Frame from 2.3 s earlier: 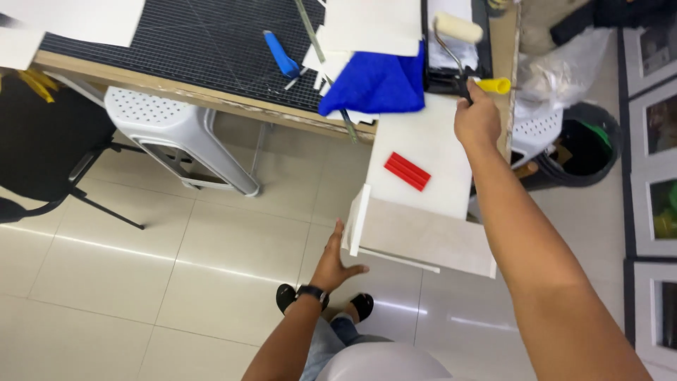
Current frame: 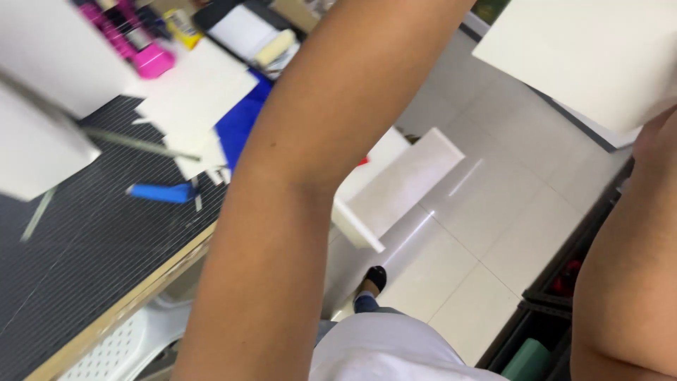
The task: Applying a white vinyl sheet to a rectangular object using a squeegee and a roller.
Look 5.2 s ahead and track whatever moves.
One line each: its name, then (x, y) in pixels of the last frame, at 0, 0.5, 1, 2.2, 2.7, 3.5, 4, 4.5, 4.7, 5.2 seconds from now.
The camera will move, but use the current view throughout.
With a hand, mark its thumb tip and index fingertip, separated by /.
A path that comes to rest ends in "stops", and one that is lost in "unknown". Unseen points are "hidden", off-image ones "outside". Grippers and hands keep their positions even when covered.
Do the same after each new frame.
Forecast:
white vinyl sheet: (587, 58) (599, 43) (502, 53) (380, 147) (375, 154) stops
right hand: outside (615, 68)/(630, 52) (535, 62)/(535, 59) (376, 183)/(389, 183) (352, 204)/(361, 211) (356, 215)/(357, 225) stops

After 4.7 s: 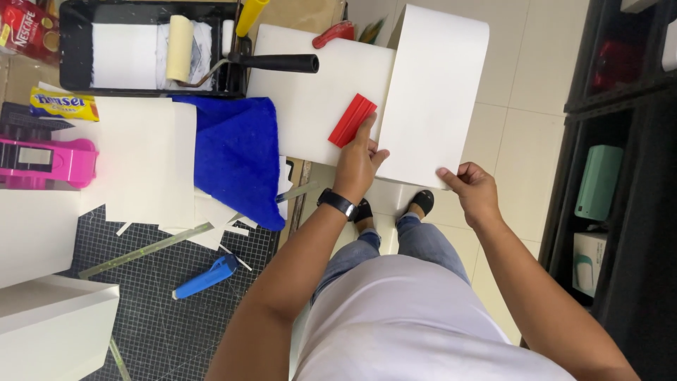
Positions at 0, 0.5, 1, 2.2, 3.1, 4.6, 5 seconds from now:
white vinyl sheet: (434, 96) (433, 98) (433, 99) (434, 101) (434, 98) (424, 95) (419, 107)
left hand: (385, 154)/(371, 121) (385, 153)/(371, 119) (385, 155)/(370, 118) (384, 154)/(371, 118) (409, 176)/(413, 157) (439, 168)/(419, 129) (440, 167)/(412, 135)
right hand: (440, 172)/(448, 177) (440, 172)/(448, 176) (440, 171)/(448, 177) (439, 172)/(449, 177) (437, 172)/(447, 177) (418, 94)/(410, 62) (414, 32)/(412, 13)

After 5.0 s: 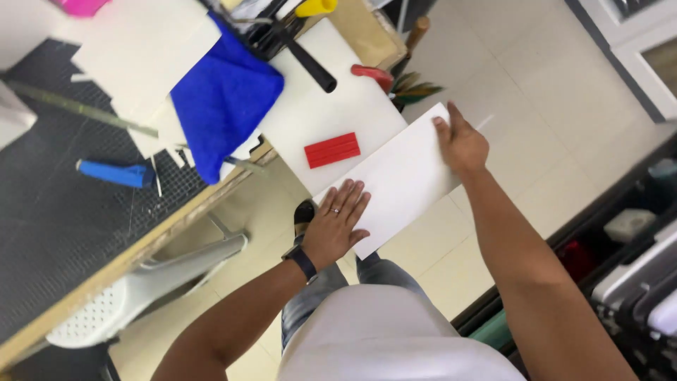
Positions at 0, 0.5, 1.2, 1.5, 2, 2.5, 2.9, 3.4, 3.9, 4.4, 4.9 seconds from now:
red squeegee: (332, 150) (329, 157) (338, 210) (359, 235) (424, 183) (461, 162) (368, 247) (341, 205) (336, 215) (321, 189) (355, 184)
left hand: (370, 236)/(368, 197) (352, 230)/(322, 223) (325, 242)/(332, 233) (329, 244)/(333, 232) (330, 237)/(334, 228) (332, 236)/(332, 223) (331, 241)/(331, 224) (333, 241)/(331, 221) stops
right hand: (434, 123)/(446, 108) (343, 162)/(333, 136) (348, 207)/(343, 204) (366, 224)/(366, 221) (435, 191)/(436, 174) (460, 176)/(466, 165) (378, 240)/(373, 229) (355, 208)/(353, 192) (355, 217)/(347, 198) (339, 194)/(325, 183) (376, 193)/(369, 175)

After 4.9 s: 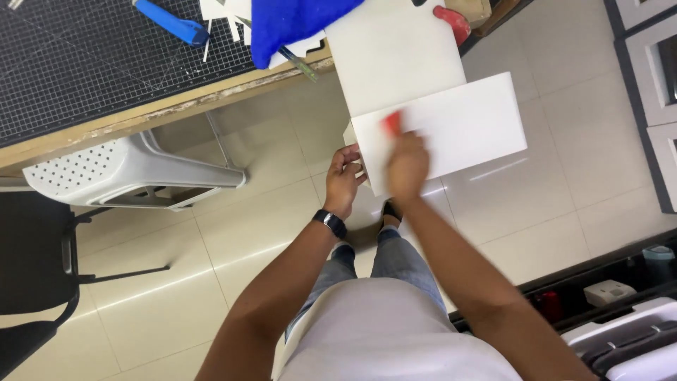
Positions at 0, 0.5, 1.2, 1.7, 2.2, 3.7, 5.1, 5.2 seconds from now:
white vinyl sheet: (438, 132) (440, 135) (434, 135) (398, 144) (393, 151) (406, 147) (442, 131) (442, 129)
white rectangular drawer box: (438, 137) (438, 137) (432, 140) (394, 150) (387, 158) (404, 153) (440, 134) (440, 132)
red squeegee: (394, 125) (368, 158) (526, 133) (474, 155) (514, 144) (411, 114) (379, 121) (382, 123)
left hand: (354, 167)/(358, 147) (354, 159)/(356, 150) (367, 162)/(353, 149) (414, 164)/(428, 153) (468, 129)/(482, 126) (408, 183)/(403, 151) (422, 182)/(357, 159) (421, 182)/(357, 160)
right hand: (408, 144)/(410, 121) (395, 170)/(391, 150) (513, 154)/(529, 136) (475, 157)/(481, 138) (513, 156)/(513, 135) (424, 115)/(411, 104) (395, 123)/(379, 115) (398, 125)/(383, 119)

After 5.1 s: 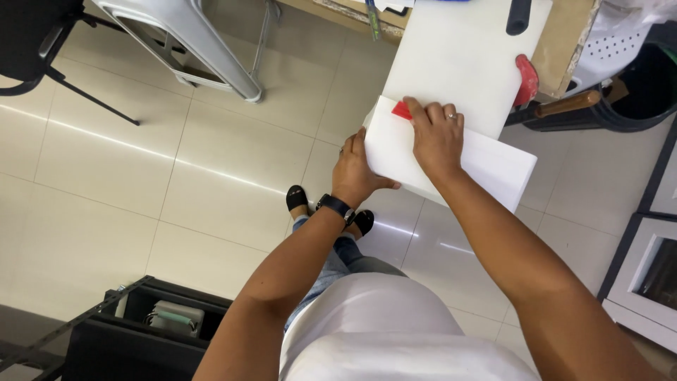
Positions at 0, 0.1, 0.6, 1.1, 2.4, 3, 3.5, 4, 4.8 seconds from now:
red squeegee: (404, 110) (406, 113) (380, 143) (437, 123) (417, 128) (485, 179) (503, 213) (477, 196) (351, 161)
left hand: (400, 188)/(361, 129) (399, 187)/(361, 130) (398, 187)/(360, 130) (398, 188)/(360, 131) (393, 186)/(360, 129) (368, 152)/(362, 131) (375, 135)/(364, 131) (372, 131)/(363, 128) (370, 129)/(365, 124)
right hand: (417, 122)/(408, 104) (417, 125)/(408, 110) (398, 143)/(386, 129) (444, 133)/(442, 114) (428, 141)/(431, 112) (472, 198)/(493, 184) (477, 216)/(500, 210) (446, 208)/(456, 202) (352, 177)/(355, 160)

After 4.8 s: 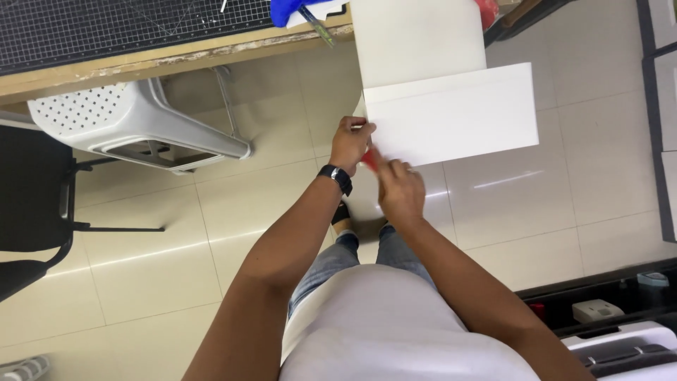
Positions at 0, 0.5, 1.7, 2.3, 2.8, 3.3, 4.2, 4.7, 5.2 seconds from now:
red squeegee: (371, 160) (512, 124) (393, 148) (535, 125) (517, 122) (472, 127) (407, 153) (425, 147) (385, 123)
left hand: (372, 123)/(363, 122) (378, 128)/(361, 123) (367, 129)/(363, 120) (368, 129)/(364, 119) (369, 127)/(368, 117) (372, 126)/(366, 116) (367, 128)/(368, 124) (358, 129)/(366, 124) (358, 139)/(365, 127)
right hand: (379, 172)/(374, 157) (508, 136)/(525, 125) (413, 161)/(413, 142) (518, 137)/(535, 127) (495, 139)/(504, 135) (476, 145)/(476, 139) (427, 171)/(426, 158) (436, 149)/(432, 131) (392, 124)/(382, 118)

